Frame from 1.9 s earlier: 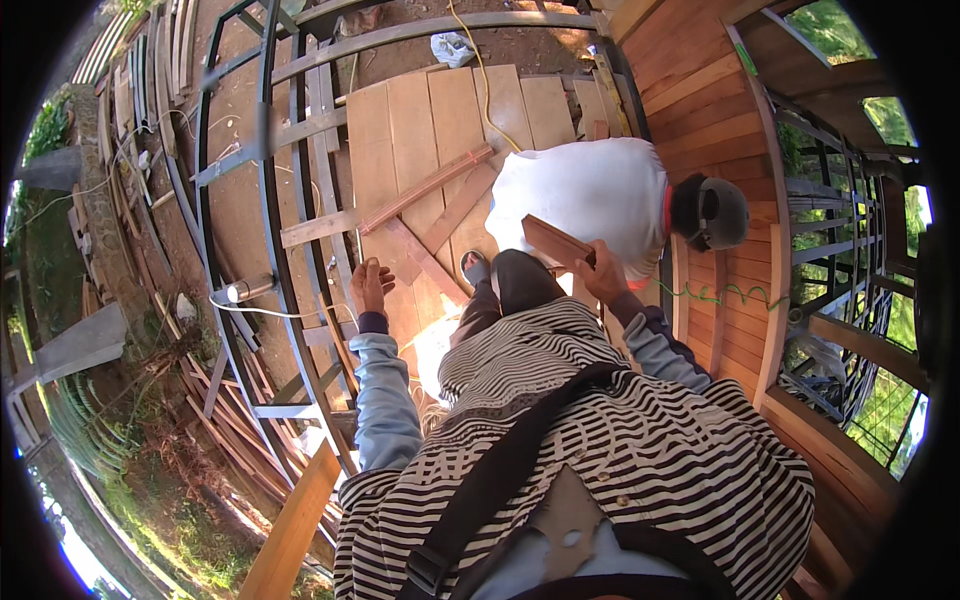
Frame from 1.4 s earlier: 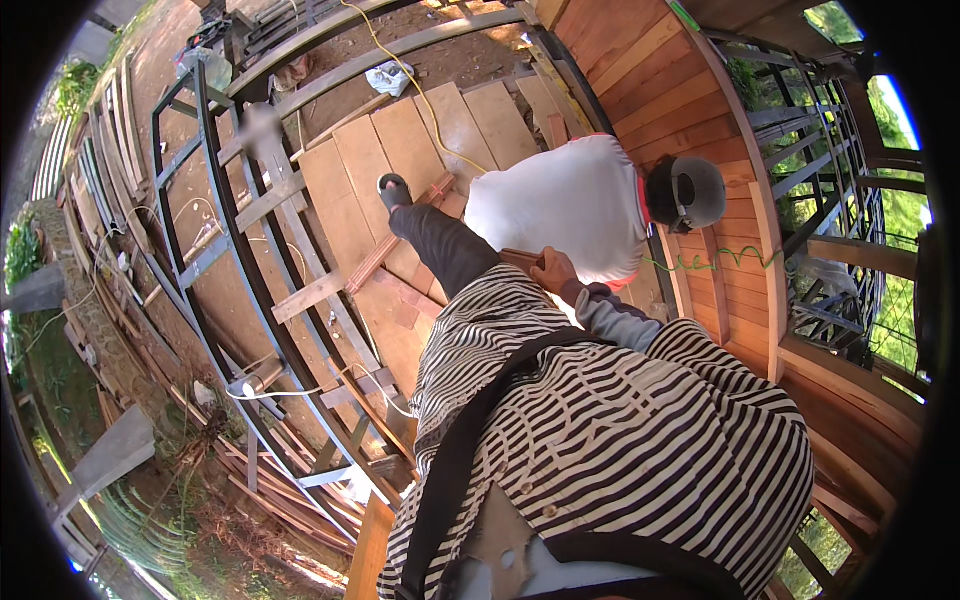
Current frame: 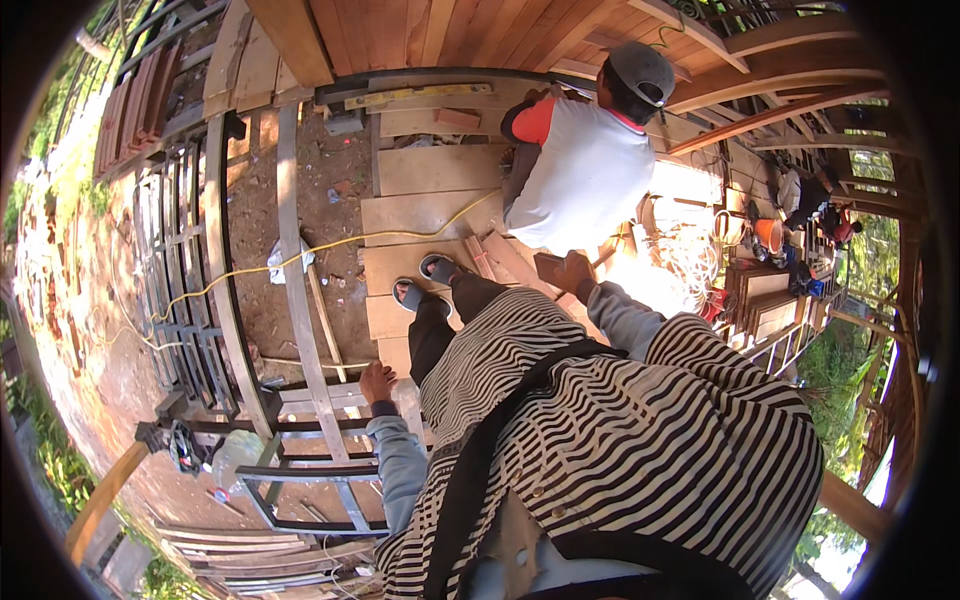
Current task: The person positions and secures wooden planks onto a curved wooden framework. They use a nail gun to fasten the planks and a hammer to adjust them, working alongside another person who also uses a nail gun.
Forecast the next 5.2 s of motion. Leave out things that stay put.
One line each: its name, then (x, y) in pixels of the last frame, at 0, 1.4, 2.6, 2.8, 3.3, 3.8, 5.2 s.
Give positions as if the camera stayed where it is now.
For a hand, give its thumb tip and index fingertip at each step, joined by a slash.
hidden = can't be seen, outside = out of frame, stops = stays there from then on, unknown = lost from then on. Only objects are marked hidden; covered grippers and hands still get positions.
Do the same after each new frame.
short reddish wooden block: (555, 270) (440, 209) (420, 181) stops
stacked short wooden plank pieces: (458, 117) (458, 117) (446, 120) (447, 120) (441, 122) (439, 135) (456, 266)
left hand: (374, 361)/(377, 360) (407, 310)/(395, 297) (377, 265)/(368, 260) (375, 258)/(365, 256) (376, 259)/(368, 253) (385, 262)/(379, 258) (438, 202)/(450, 216)
right hand: (555, 267)/(558, 260) (444, 207)/(452, 202) (459, 135)/(461, 119) (461, 128)/(455, 112) (454, 131)/(449, 112) (442, 151)/(449, 137) (469, 294)/(458, 290)

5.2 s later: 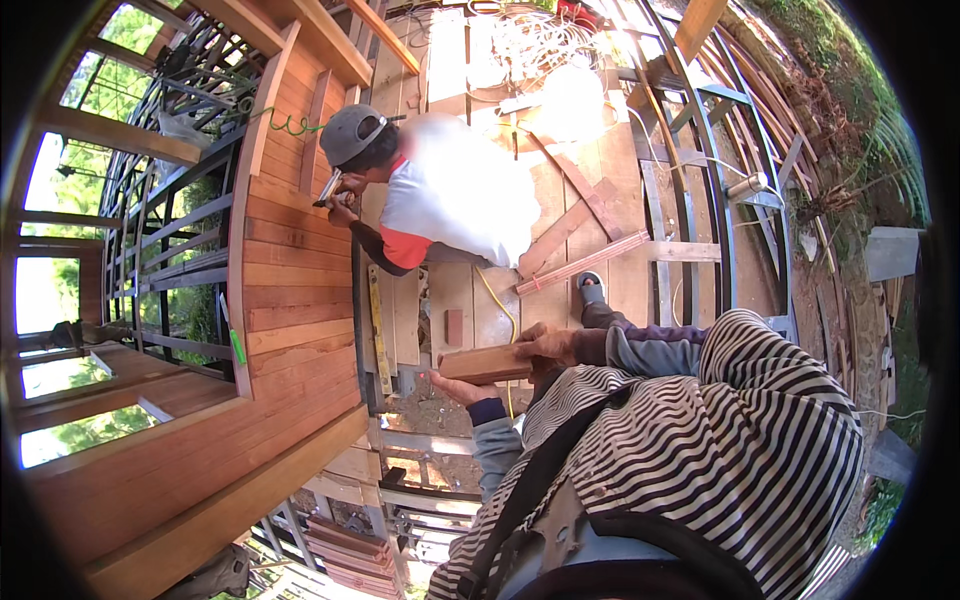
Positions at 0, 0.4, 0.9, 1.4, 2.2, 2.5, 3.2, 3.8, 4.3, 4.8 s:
stacked short wooden plank pieces: (485, 364) (625, 198) (648, 55) outside outside outside hidden hidden hidden hidden
left hand: (427, 372)/(445, 356) (555, 241)/(543, 229) (592, 137)/(582, 134) outside outside outside unknown
right hand: (514, 354)/(514, 357) (603, 235)/(591, 238) (636, 151)/(628, 129) outside outside outside unknown

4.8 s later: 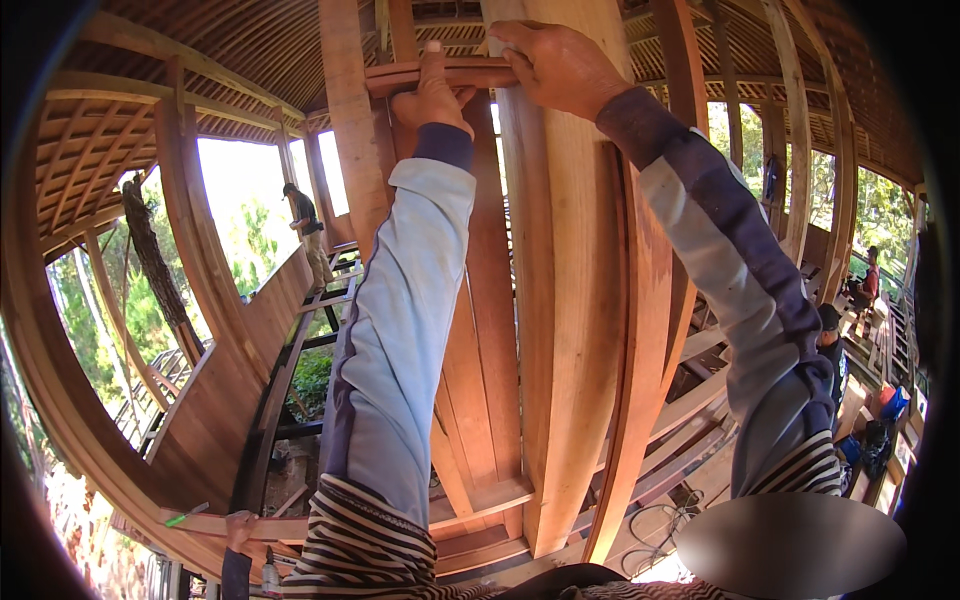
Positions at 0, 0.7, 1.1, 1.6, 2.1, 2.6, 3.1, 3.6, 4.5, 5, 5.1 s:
stacked short wooden plank pieces: (444, 73) (447, 73) (446, 72) (444, 73) (445, 71) (444, 71) (447, 69) (460, 115) outside outside outside
left hand: (440, 43)/(430, 69) (443, 42)/(427, 65) (441, 39)/(429, 65) (438, 42)/(430, 63) (440, 38)/(427, 61) (440, 38)/(427, 62) (441, 39)/(427, 61) (458, 85)/(456, 80) outside/(521, 597) outside outside
right hand: (512, 52)/(497, 30) (533, 48)/(514, 23) (531, 46)/(512, 24) (530, 47)/(512, 26) (534, 49)/(512, 27) (530, 47)/(512, 26) (534, 49)/(513, 27) (547, 84)/(528, 46) outside/(539, 593) outside outside

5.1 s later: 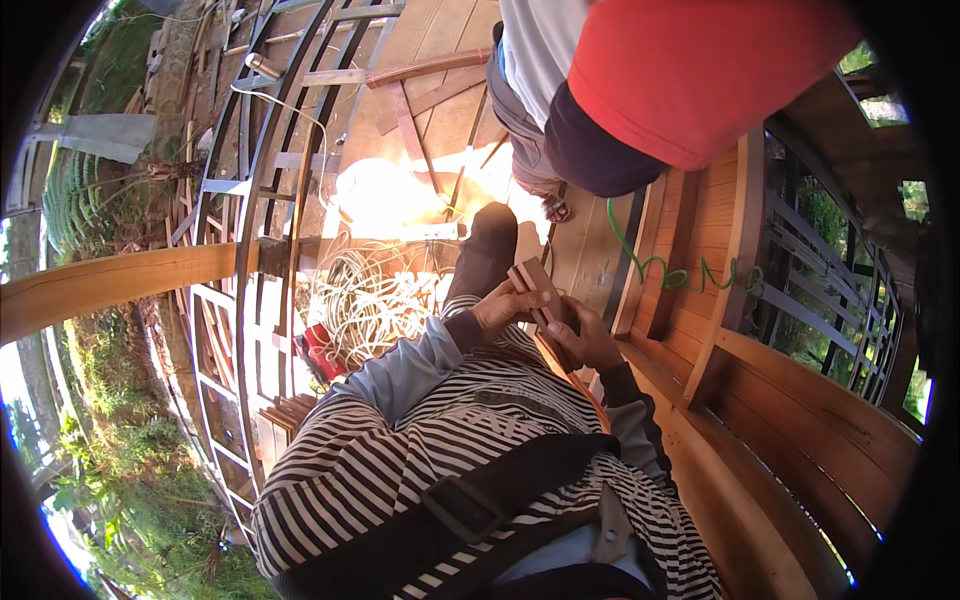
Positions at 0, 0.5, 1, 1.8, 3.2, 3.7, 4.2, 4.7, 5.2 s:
stacked short wooden plank pieces: (542, 295) (481, 184) (506, 59) outside outside outside stops
left hand: (547, 293)/(550, 288) (472, 160)/(485, 163) (520, 36)/(523, 43) outside outside outside outside outside outside
right hand: (551, 328)/(555, 300) (493, 214)/(504, 186) (516, 185)/(527, 189) (575, 47)/(584, 58) outside outside outside outside outside

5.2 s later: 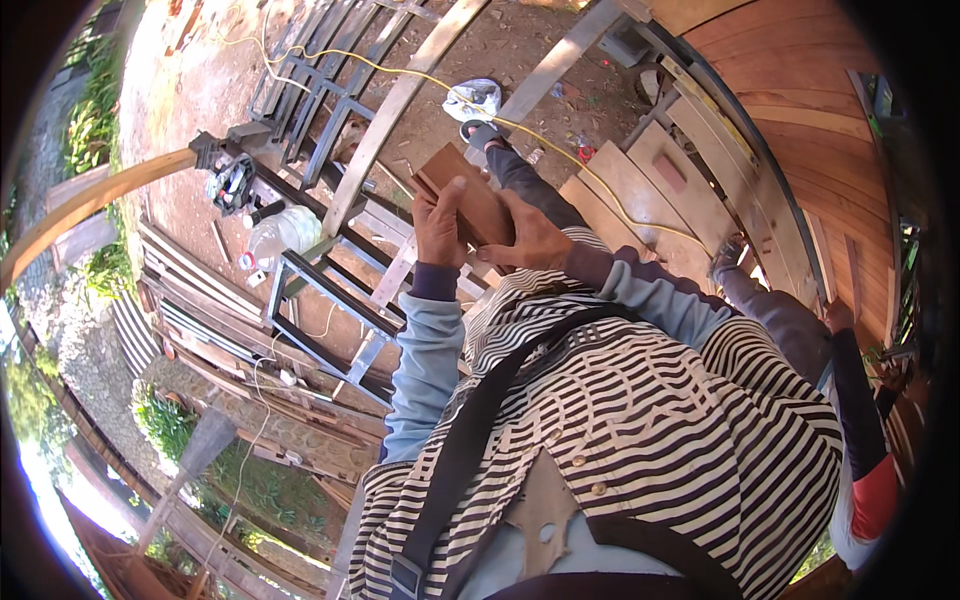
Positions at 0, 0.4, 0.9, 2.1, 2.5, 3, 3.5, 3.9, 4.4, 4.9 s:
stacked short wooden plank pieces: (466, 196) (464, 208) (464, 209) (457, 197) (455, 197) (453, 196) (449, 198) (437, 203) stops
left hand: (459, 181)/(463, 166) (441, 181)/(458, 169) (441, 174)/(450, 169) (462, 202)/(446, 166) (461, 204)/(440, 162) (458, 208)/(438, 162) (455, 207)/(437, 163) (451, 204)/(438, 164) (432, 187)/(438, 162) (412, 174)/(436, 159)
right hand: (483, 255)/(491, 203) (485, 226)/(480, 209) (491, 203)/(479, 215) (491, 255)/(494, 173) stops

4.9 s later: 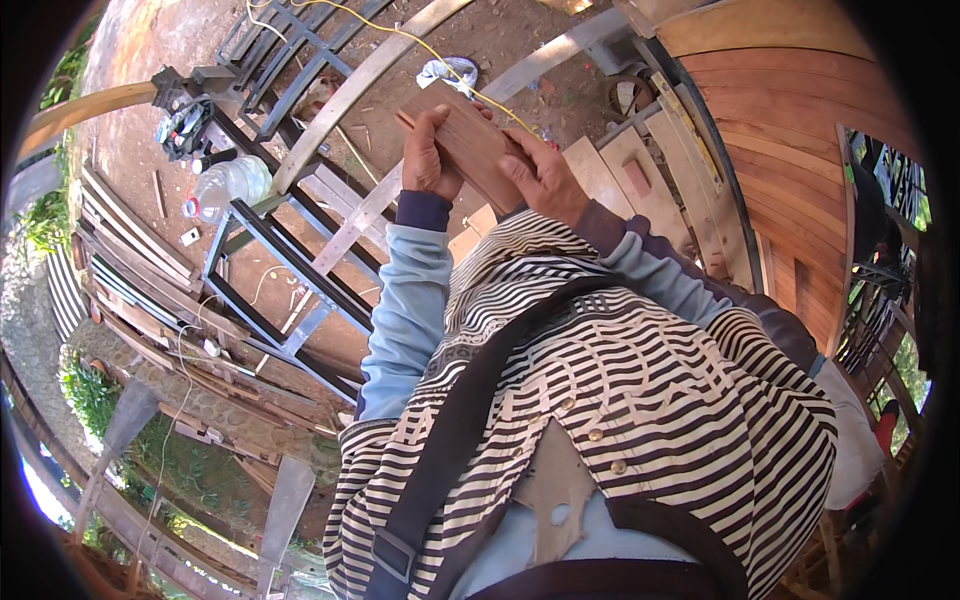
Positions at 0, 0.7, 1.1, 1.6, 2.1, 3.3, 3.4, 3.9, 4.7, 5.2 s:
left hand: (445, 111)/(470, 103) (445, 105)/(476, 99) (454, 100)/(486, 97) (445, 92)/(473, 91) (442, 92)/(482, 94) (421, 94)/(455, 87) (422, 93)/(456, 87) (420, 93)/(458, 87) (438, 94)/(470, 88) (449, 121)/(444, 107)
right hand: (500, 171)/(505, 130) (506, 204)/(519, 127) (511, 201)/(526, 124) (524, 181)/(521, 125) (524, 157)/(510, 151) (503, 185)/(528, 126) (505, 184)/(528, 128) (505, 186)/(527, 131) (526, 144)/(508, 150) (528, 162)/(525, 159)

